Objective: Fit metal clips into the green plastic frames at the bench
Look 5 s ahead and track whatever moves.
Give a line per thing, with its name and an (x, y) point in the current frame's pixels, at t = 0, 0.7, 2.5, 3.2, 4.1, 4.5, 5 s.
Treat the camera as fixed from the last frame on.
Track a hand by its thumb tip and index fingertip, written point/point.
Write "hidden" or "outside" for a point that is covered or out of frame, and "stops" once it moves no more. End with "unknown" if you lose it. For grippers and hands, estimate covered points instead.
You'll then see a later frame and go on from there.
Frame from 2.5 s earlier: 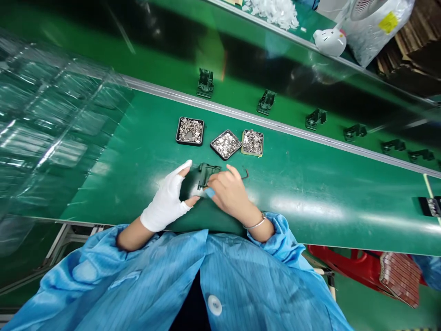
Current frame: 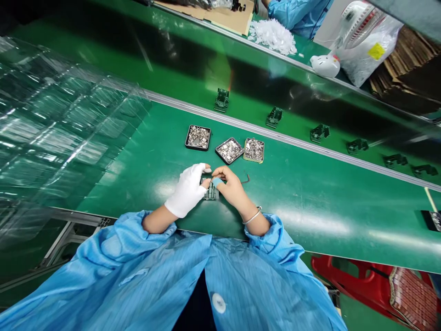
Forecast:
green plastic frame: (210, 188) (203, 169) hidden hidden hidden hidden hidden
green plastic frame: hidden hidden outside (185, 194) (192, 191) stops
small metal clip: hidden hidden hidden hidden hidden (205, 175) (200, 183)
left hand: (208, 179)/(209, 170) (198, 171)/(196, 154) outside (169, 160)/(172, 167) (195, 134)/(194, 137) (206, 170)/(199, 175) (200, 180)/(196, 181)
right hand: (216, 180)/(213, 175) (213, 184)/(218, 164) (217, 185)/(216, 174) (191, 207)/(186, 181) (213, 186)/(208, 168) (210, 178)/(206, 176) (203, 183)/(203, 185)

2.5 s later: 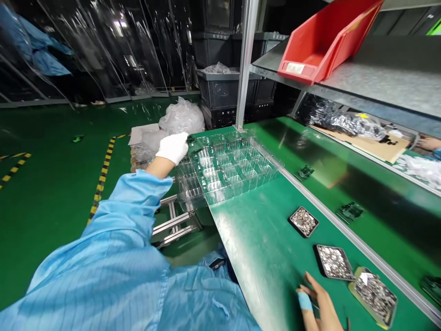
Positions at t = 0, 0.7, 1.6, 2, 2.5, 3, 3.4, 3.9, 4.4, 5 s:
green plastic frame: (192, 145) (273, 268) (286, 275) (286, 275) (286, 275) (286, 275) (276, 264) (278, 270) stops
small metal clip: hidden hidden hidden (313, 276) (300, 277) (312, 280) (299, 275) (288, 275) (290, 274) hidden
left hand: (188, 144)/(190, 144) (276, 225)/(271, 230) (306, 220)/(302, 221) (325, 278)/(307, 271) (304, 275)/(295, 269) (274, 265)/(283, 236) (278, 272)/(283, 256) (281, 280)/(287, 264) (281, 281)/(289, 268) (284, 271)/(288, 264)
right hand: (303, 289)/(303, 272) (265, 283)/(275, 252) (299, 286)/(307, 263) (315, 283)/(312, 277) (303, 280)/(302, 282) (312, 284)/(309, 285) (302, 280)/(299, 281) (292, 283)/(288, 279) (295, 284)/(291, 279) (296, 285)/(293, 281)

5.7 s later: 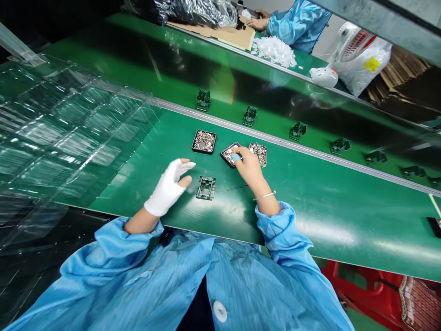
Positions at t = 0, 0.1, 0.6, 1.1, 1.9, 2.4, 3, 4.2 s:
small metal clip: hidden hidden hidden (224, 158) (210, 191) (213, 184) hidden hidden
left hand: (193, 176)/(190, 163) (186, 166)/(186, 162) (195, 171)/(195, 173) (197, 167)/(201, 170) (205, 196)/(204, 186) (209, 192)/(210, 177) (210, 194)/(209, 181) (209, 198)/(208, 177)
right hand: (234, 155)/(228, 154) (227, 149)/(221, 149) (239, 154)/(235, 154) (226, 162)/(223, 164) (214, 192)/(213, 195) (219, 186)/(214, 188) (221, 189)/(214, 188) (236, 189)/(228, 187)

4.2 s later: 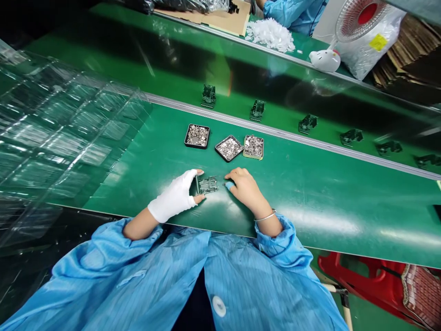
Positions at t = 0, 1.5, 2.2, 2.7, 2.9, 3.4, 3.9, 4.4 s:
small metal clip: hidden hidden hidden hidden (258, 146) (209, 176) (204, 181) hidden
left hand: (203, 194)/(202, 173) (205, 200)/(199, 171) (204, 198)/(203, 173) (202, 184)/(203, 166) (202, 181)/(203, 166) (209, 172)/(206, 180) (202, 179)/(202, 179) (204, 181)/(210, 176)
right hand: (231, 183)/(224, 182) (215, 183)/(216, 184) (259, 147)/(256, 146) (258, 150)/(255, 150) (262, 148)/(258, 148) (214, 180)/(207, 179) stops

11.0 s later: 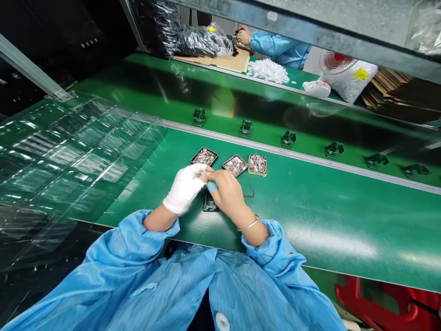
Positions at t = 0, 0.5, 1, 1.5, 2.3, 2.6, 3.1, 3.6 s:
small metal clip: (208, 176) (210, 197) (212, 212) (219, 199) (219, 197) hidden hidden hidden
left hand: (210, 174)/(211, 172) (209, 194)/(208, 198) (209, 211)/(206, 202) (216, 206)/(214, 191) (215, 206)/(218, 192) (214, 198)/(218, 190) (216, 203)/(217, 191) (213, 200)/(213, 198)
right hand: (212, 184)/(205, 179) (210, 198)/(212, 198) (217, 207)/(217, 209) (224, 198)/(221, 200) (225, 199)/(221, 200) (223, 200)/(219, 199) (226, 200)/(220, 197) (223, 206)/(214, 199)

